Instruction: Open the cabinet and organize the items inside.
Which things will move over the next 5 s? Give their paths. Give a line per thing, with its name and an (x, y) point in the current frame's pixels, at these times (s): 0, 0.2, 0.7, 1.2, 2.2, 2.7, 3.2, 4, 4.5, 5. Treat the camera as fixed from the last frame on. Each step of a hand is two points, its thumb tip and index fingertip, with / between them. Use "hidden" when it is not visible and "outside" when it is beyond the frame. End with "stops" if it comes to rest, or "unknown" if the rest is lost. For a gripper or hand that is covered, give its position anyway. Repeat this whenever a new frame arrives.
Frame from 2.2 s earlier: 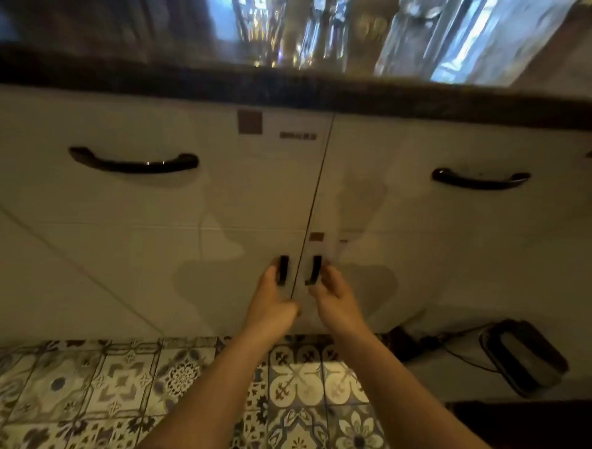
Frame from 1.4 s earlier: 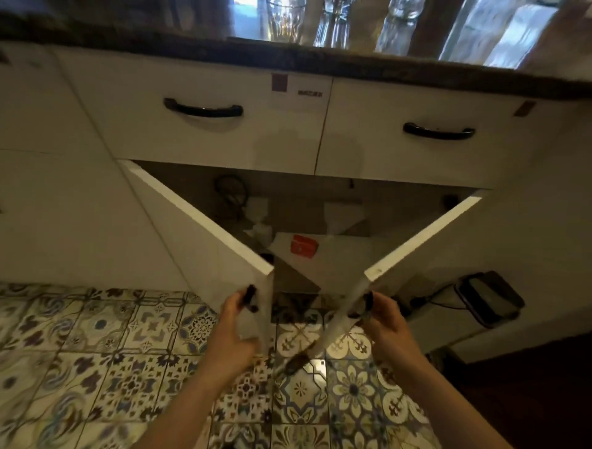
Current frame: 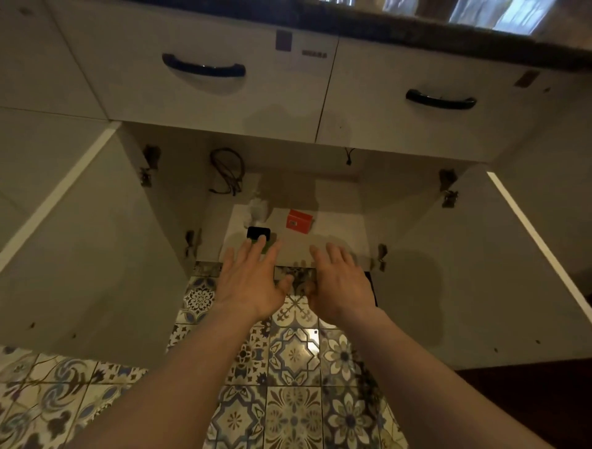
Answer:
green tin with black lid: (258, 236) (258, 236) (258, 236) (258, 236) (227, 202) (221, 198) (215, 195) stops
white pump bottle: (259, 209) (259, 209) (259, 209) (259, 209) (260, 204) (227, 206) (212, 213) stops
small white pill bottle: (249, 221) (249, 221) (249, 221) (249, 221) (249, 221) (249, 221) hidden hidden (220, 240) (216, 240)
red box: (299, 221) (299, 221) (299, 221) (299, 221) (299, 221) (299, 221) (299, 221) (294, 223) (237, 222) (212, 229)
left hand: (292, 272)/(280, 231) (288, 267)/(277, 230) (266, 253)/(257, 224) (267, 244)/(261, 220) (228, 205)/(226, 191) unknown
right hand: (308, 280)/(315, 242) (299, 277)/(308, 239) (282, 256)/(289, 225) (287, 233)/(289, 217) (258, 207)/(262, 192) (226, 213)/(223, 198) (211, 216)/(214, 200) (295, 229)/(296, 218) (240, 229)/(237, 214) (217, 233)/(219, 221)

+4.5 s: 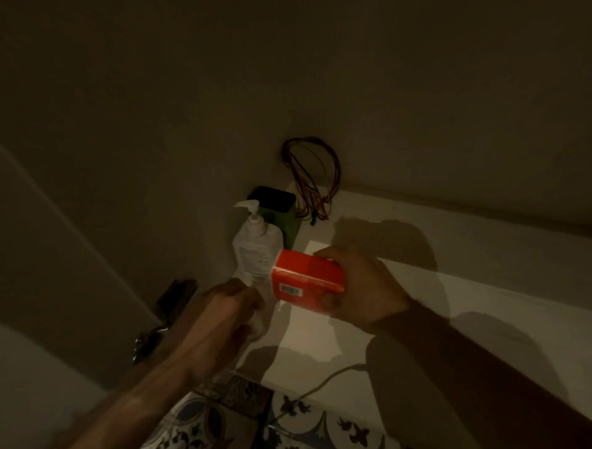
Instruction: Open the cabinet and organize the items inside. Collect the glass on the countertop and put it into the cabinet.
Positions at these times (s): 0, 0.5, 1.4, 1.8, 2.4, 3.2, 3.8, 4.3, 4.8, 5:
small white pill bottle: (253, 322) (245, 319) (231, 313) (231, 313) (231, 313) hidden hidden hidden hidden hidden
red box: (308, 280) (245, 284) (242, 284) (242, 284) (242, 284) hidden hidden hidden hidden hidden
right hand: (313, 303)/(312, 259) (252, 299)/(265, 268) (378, 300)/(392, 276) (462, 334)/(481, 307) unknown

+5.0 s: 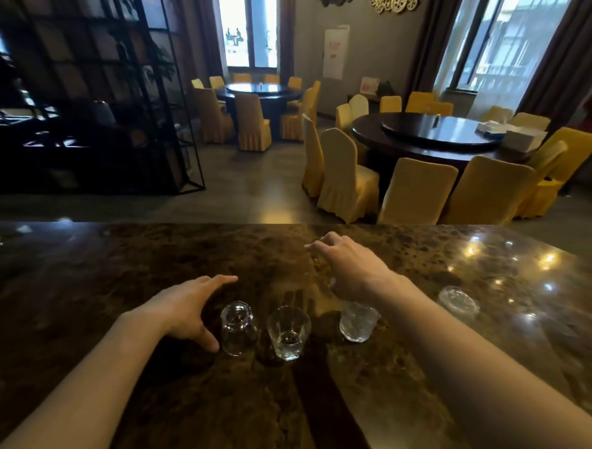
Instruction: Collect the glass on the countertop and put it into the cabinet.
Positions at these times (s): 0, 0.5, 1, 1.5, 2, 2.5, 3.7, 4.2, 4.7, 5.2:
short clear glass: (239, 328) (240, 328) (213, 303) (273, 369) (285, 369) hidden (290, 375) stops
short clear glass: (289, 333) (283, 336) (282, 331) (271, 308) (275, 300) stops
tall textured glass: (358, 321) (358, 321) (358, 321) (358, 321) (358, 321) (358, 321) (359, 292) stops
tall textured glass: (457, 305) (457, 305) (457, 305) (457, 305) (457, 305) (448, 323) (378, 358) (362, 355) (367, 354) (357, 369)
left hand: (218, 348)/(238, 273) (242, 343)/(255, 299) (223, 322)/(203, 292) (287, 402)/(270, 336) (313, 402)/(281, 334) (410, 327)/(392, 256) (371, 305)/(373, 263) (371, 308)/(374, 264) (376, 284)/(365, 231) (297, 373)/(268, 298)
right hand: (335, 280)/(305, 240) (280, 364)/(265, 303) (286, 348)/(269, 298) (280, 322)/(261, 279) (290, 310)/(265, 267) (453, 328)/(427, 279) (371, 397)/(384, 340) (349, 385)/(368, 333) (355, 392)/(369, 335) (317, 268)/(311, 234)

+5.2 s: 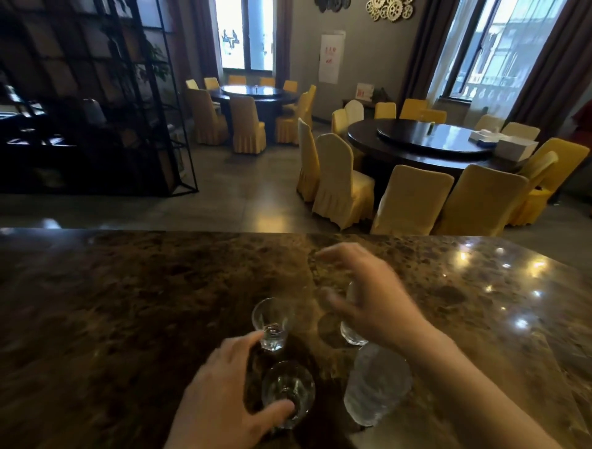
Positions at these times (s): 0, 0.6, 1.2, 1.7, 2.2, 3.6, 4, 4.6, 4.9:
short clear glass: (288, 393) (298, 392) (297, 394) outside outside outside outside outside outside
short clear glass: (273, 324) (267, 329) (268, 327) (294, 373) outside outside outside outside outside
left hand: (301, 412)/(268, 322) (312, 417)/(290, 340) (306, 419)/(291, 345) outside unknown
right hand: (322, 290)/(316, 252) (280, 336)/(247, 304) (279, 338)/(249, 304) (307, 399)/(268, 323) outside outside outside outside/(247, 446) outside/(245, 435)

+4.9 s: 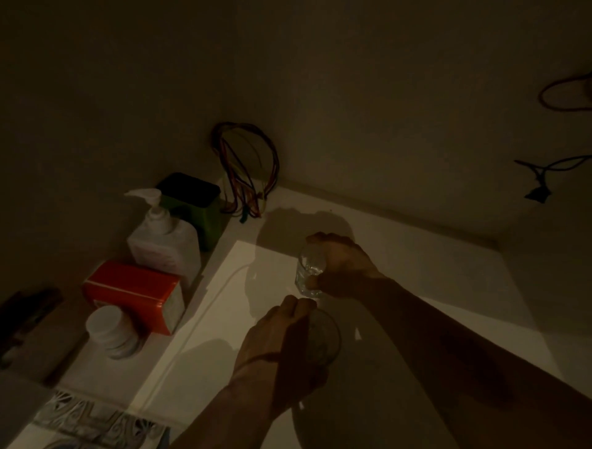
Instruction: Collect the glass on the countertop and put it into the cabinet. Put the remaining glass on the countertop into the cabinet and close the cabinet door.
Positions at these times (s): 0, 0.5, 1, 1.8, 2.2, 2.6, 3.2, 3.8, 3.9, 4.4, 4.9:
left hand: (326, 369)/(315, 298) (321, 372)/(312, 292) (372, 396)/(311, 296) unknown
right hand: (305, 283)/(309, 236) (302, 287)/(307, 235) (367, 288)/(370, 265) unknown

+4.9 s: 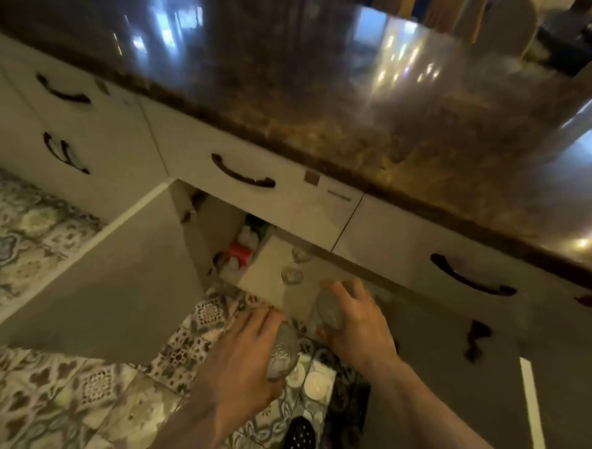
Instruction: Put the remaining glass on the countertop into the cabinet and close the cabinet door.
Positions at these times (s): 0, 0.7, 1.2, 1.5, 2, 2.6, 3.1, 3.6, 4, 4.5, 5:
tall textured glass: (281, 350) (307, 314) (316, 292) stops
tall textured glass: (329, 310) (321, 286) (323, 264) (321, 261) (321, 259) (320, 261) (323, 264) stops
left hand: (300, 390)/(293, 318) (302, 326)/(309, 300) (310, 299)/(321, 280) (312, 298)/(324, 278) (314, 295)/(325, 276) (314, 298)/(325, 276) (312, 300)/(310, 279) (315, 313)/(311, 286) (316, 317)/(313, 277) outside/(308, 378) outside/(193, 389)
right hand: (321, 328)/(322, 282) (315, 292)/(323, 270) (317, 267)/(326, 249) (315, 264)/(323, 245) (315, 264)/(323, 245) (316, 259)/(325, 245) (326, 274)/(332, 266) (331, 299)/(342, 300) (345, 317)/(361, 314) (336, 448)/(354, 418) outside

